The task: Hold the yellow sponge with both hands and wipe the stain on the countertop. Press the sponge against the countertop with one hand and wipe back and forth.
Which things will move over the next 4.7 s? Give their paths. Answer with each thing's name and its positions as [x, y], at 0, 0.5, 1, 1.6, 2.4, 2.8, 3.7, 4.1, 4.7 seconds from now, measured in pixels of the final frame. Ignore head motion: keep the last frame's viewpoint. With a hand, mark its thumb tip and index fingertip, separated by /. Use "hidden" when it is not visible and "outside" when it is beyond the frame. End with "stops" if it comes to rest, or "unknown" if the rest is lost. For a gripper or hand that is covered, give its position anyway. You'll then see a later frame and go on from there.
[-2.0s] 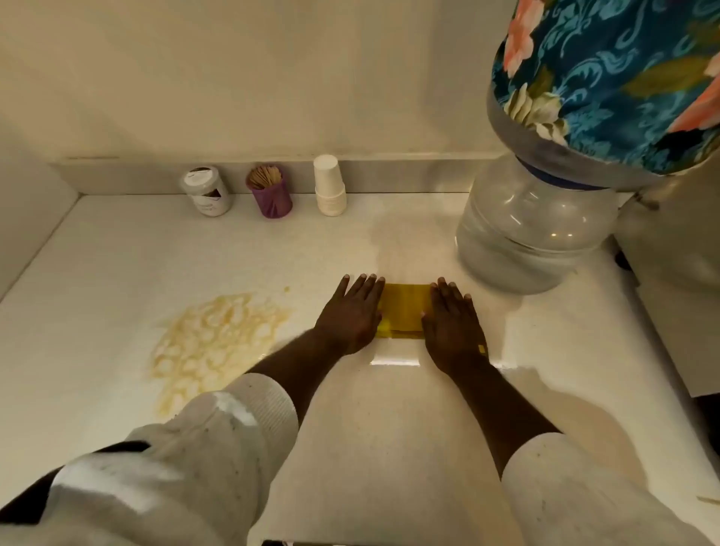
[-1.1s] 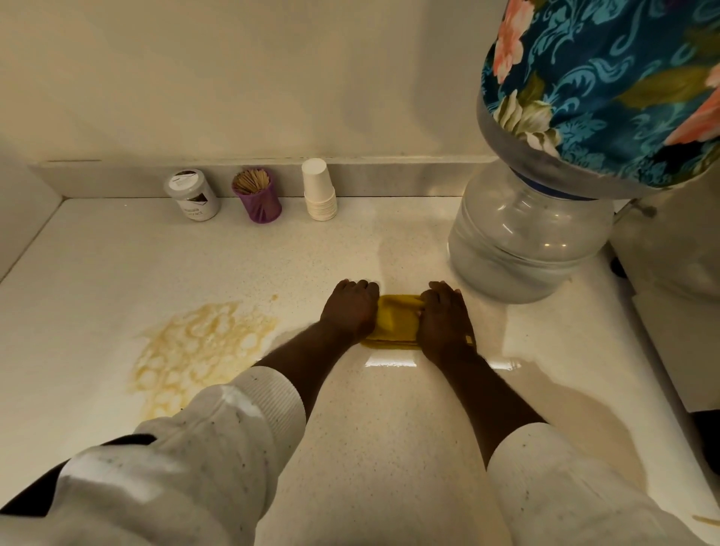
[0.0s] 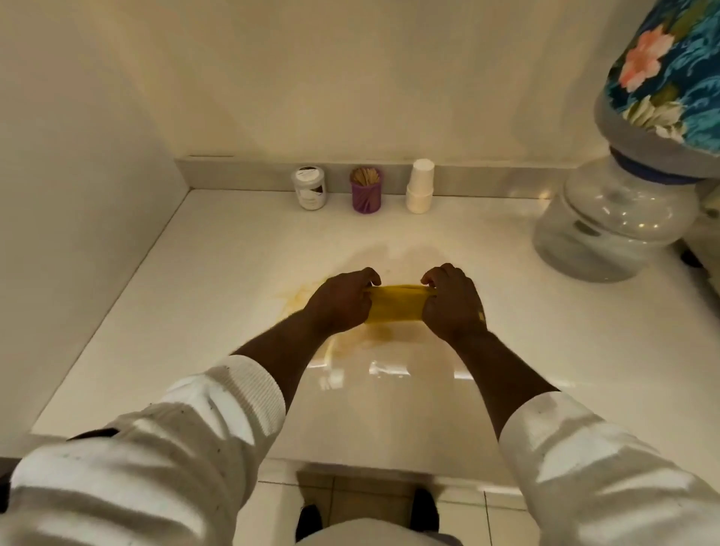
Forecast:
yellow sponge cloth: [398, 304] [330, 364] [330, 358] [327, 354] [304, 290] [301, 288] [360, 351] [365, 312] [396, 266]
left hand: [366, 295]/[376, 283] [302, 343]/[315, 331] [308, 344]/[312, 309] [269, 327]/[263, 296] [258, 302]/[254, 278] [251, 300]/[251, 275] [301, 327]/[300, 295] [320, 304]/[317, 277] [331, 280]/[326, 255]
right hand: [434, 304]/[427, 288] [367, 358]/[360, 335] [352, 355]/[364, 322] [293, 357]/[306, 324] [272, 295]/[287, 268] [270, 291]/[286, 265] [326, 350]/[347, 317] [332, 313]/[345, 283] [367, 263]/[384, 241]

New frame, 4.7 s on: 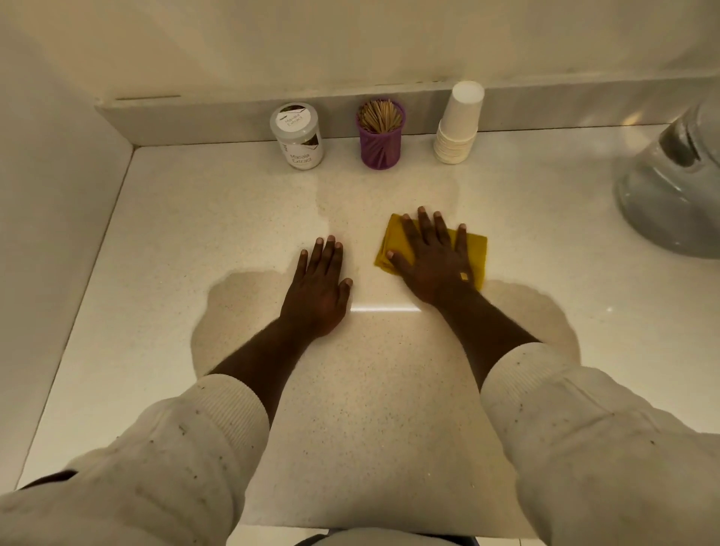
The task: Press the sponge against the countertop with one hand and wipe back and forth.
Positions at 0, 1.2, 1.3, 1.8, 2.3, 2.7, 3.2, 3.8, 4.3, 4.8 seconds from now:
yellow sponge cloth: [432, 252] [367, 359] [385, 368] [456, 360] [294, 437] [279, 440] [279, 391] [302, 296] [420, 285] [364, 385]
left hand: [346, 280]/[335, 244] [315, 327]/[305, 286] [319, 333]/[308, 291] [290, 367]/[277, 324] [254, 384]/[237, 341] [220, 400]/[203, 359] [219, 385]/[202, 348] [247, 328]/[228, 295] [278, 325]/[260, 290] [313, 369]/[302, 323]
right hand: [392, 252]/[411, 214] [322, 367]/[338, 319] [338, 374]/[357, 325] [405, 349]/[437, 312] [252, 445]/[257, 396] [244, 462]/[235, 414] [245, 403]/[238, 360] [275, 303]/[276, 266] [391, 276]/[407, 246] [328, 388]/[333, 346]

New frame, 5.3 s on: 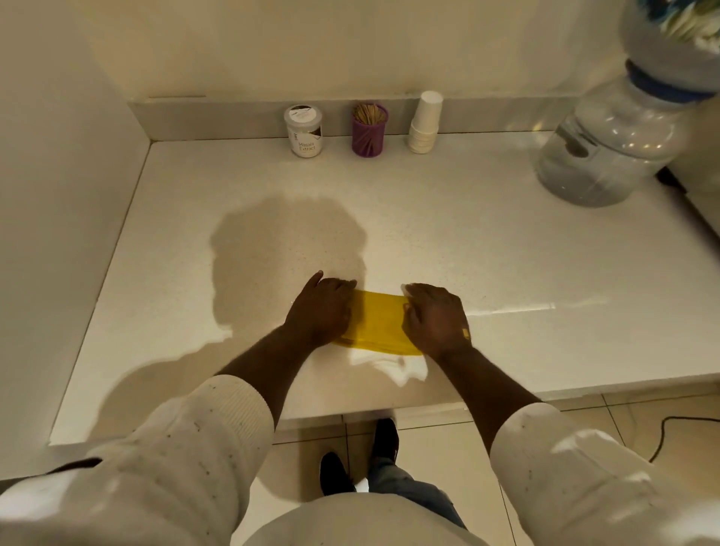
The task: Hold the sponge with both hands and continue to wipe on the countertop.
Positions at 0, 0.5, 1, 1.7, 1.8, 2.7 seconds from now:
yellow sponge cloth: [381, 322] [376, 323] [387, 308] [510, 252] [531, 248] [521, 231]
left hand: [348, 304]/[352, 279] [344, 298]/[347, 291] [357, 284]/[362, 275] [481, 236]/[486, 229] [498, 235]/[503, 226] [522, 231]/[502, 210]
right hand: [411, 308]/[410, 289] [407, 318]/[403, 298] [427, 303]/[420, 287] [560, 252]/[546, 238] [576, 243]/[560, 232] [526, 233]/[530, 207]

